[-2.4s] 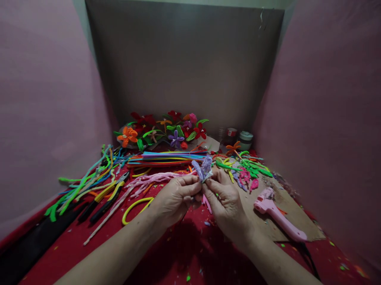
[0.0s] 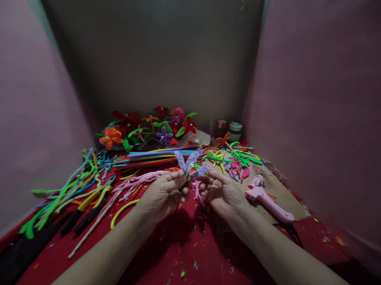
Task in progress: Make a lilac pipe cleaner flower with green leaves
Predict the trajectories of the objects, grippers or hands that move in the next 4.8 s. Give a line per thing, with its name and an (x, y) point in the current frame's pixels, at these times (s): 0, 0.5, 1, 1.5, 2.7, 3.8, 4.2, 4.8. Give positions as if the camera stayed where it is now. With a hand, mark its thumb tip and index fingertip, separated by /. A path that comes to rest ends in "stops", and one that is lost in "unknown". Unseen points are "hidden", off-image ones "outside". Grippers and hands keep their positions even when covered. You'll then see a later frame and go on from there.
lilac pipe cleaner flower: (186, 163) (183, 160) (181, 158) (167, 152) (173, 155) stops
pink hot glue gun: (264, 198) (260, 195) (273, 176) (208, 168) (202, 175) (202, 175) (200, 175) (198, 178)
lilac pipe cleaner petal: hidden (199, 164) (196, 163) (182, 154) (184, 157) stops
left hand: (189, 177)/(189, 181) (187, 176)/(187, 175) (184, 172)/(184, 173) (171, 164)/(171, 166) (175, 166)/(176, 170) stops

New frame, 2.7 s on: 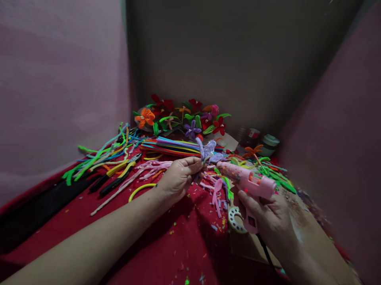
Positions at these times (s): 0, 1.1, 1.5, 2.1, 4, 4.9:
pink hot glue gun: (250, 185) (250, 186) (249, 186) (249, 188) (247, 193) (298, 235)
lilac pipe cleaner petal: (218, 157) (218, 157) (217, 157) (217, 157) (217, 157) (225, 160)
right hand: (238, 192)/(231, 190) (237, 193)/(236, 201) (235, 194)/(230, 171) (236, 193)/(228, 169) (232, 202)/(228, 176) (292, 235)/(289, 225)

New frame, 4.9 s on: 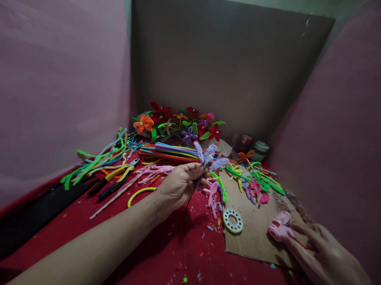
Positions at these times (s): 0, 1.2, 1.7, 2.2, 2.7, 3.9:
lilac pipe cleaner flower: (205, 155) (219, 169) (221, 170) (221, 170) (216, 165) (209, 162)
pink hot glue gun: (284, 231) (297, 241) stops
lilac pipe cleaner petal: (219, 164) (236, 173) (236, 174) (237, 174) (232, 168) (220, 161)
lilac pipe cleaner petal: (246, 188) hidden hidden hidden hidden (254, 183)
left hand: (205, 169)/(205, 172) (216, 180)/(218, 188) (217, 182)/(217, 190) (220, 184)/(219, 192) (217, 179)/(214, 187) (208, 177)/(209, 177)
right hand: (279, 231)/(277, 223) (228, 167)/(229, 178) (227, 167)/(225, 175) (229, 168)/(227, 176) (252, 162)/(235, 171) (256, 188)/(263, 197)

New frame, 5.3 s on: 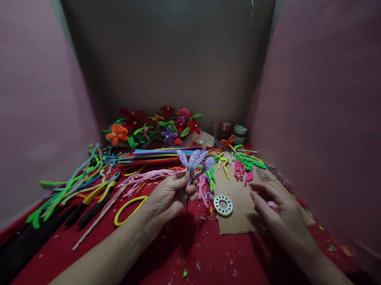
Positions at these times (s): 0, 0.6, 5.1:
lilac pipe cleaner flower: (192, 161) (189, 159) (174, 154)
pink hot glue gun: (271, 207) (281, 196) hidden
lilac pipe cleaner petal: (208, 165) (204, 161) (186, 155)
left hand: (191, 175)/(193, 176) (188, 172)/(191, 173) (176, 166)/(176, 165)
right hand: (253, 194)/(250, 187) (275, 202)/(274, 194) unknown

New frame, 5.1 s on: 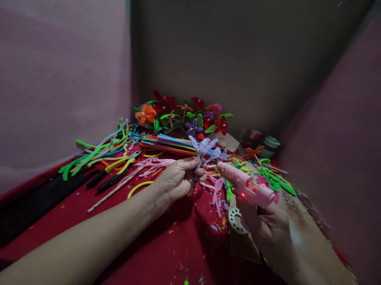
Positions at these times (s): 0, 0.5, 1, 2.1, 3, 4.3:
lilac pipe cleaner flower: (202, 149) (203, 148) (212, 153) (222, 156) (225, 162) (225, 164)
pink hot glue gun: hidden (292, 226) (309, 245) (319, 256) stops
lilac pipe cleaner petal: (214, 154) (218, 154) (228, 158) (251, 172) (241, 170) hidden
left hand: (199, 161)/(202, 161) (201, 162)/(202, 162) (209, 167)/(212, 168) (221, 174)/(222, 181) (223, 176)/(222, 184) (228, 185)/(220, 187)

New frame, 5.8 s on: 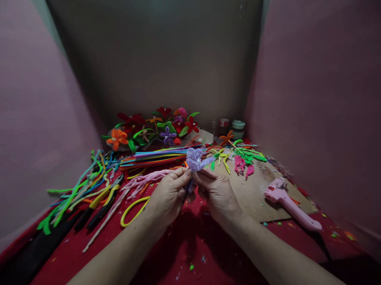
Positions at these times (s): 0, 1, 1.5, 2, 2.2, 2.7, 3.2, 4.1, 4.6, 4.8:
lilac pipe cleaner flower: (195, 160) (194, 161) (183, 152) (183, 152) (183, 152) (182, 152) (181, 152) (186, 155) (199, 163) (197, 161)
lilac pipe cleaner petal: (207, 162) (208, 165) (198, 152) (196, 152) (196, 152) (195, 153) (194, 151) (199, 154) hidden hidden
lilac pipe cleaner petal: hidden hidden hidden hidden hidden hidden (201, 166) (212, 164) stops
bent green pipe cleaner piece: hidden hidden (210, 173) (207, 171) (207, 169) (208, 166) (211, 163) hidden hidden hidden
left hand: (197, 172)/(196, 178) (194, 177)/(191, 186) (185, 167)/(186, 176) (184, 165)/(184, 172) (184, 165)/(185, 172) (182, 164)/(182, 172) (183, 164)/(184, 170) (188, 167)/(191, 167) (198, 175)/(200, 184) (196, 174)/(197, 182)
right hand: (193, 174)/(194, 179) (193, 179)/(195, 183) (210, 167)/(207, 162) (210, 181)/(216, 180) (203, 180)/(212, 178) (204, 178)/(208, 180) (206, 183)/(210, 180) (206, 176)/(205, 175) unknown

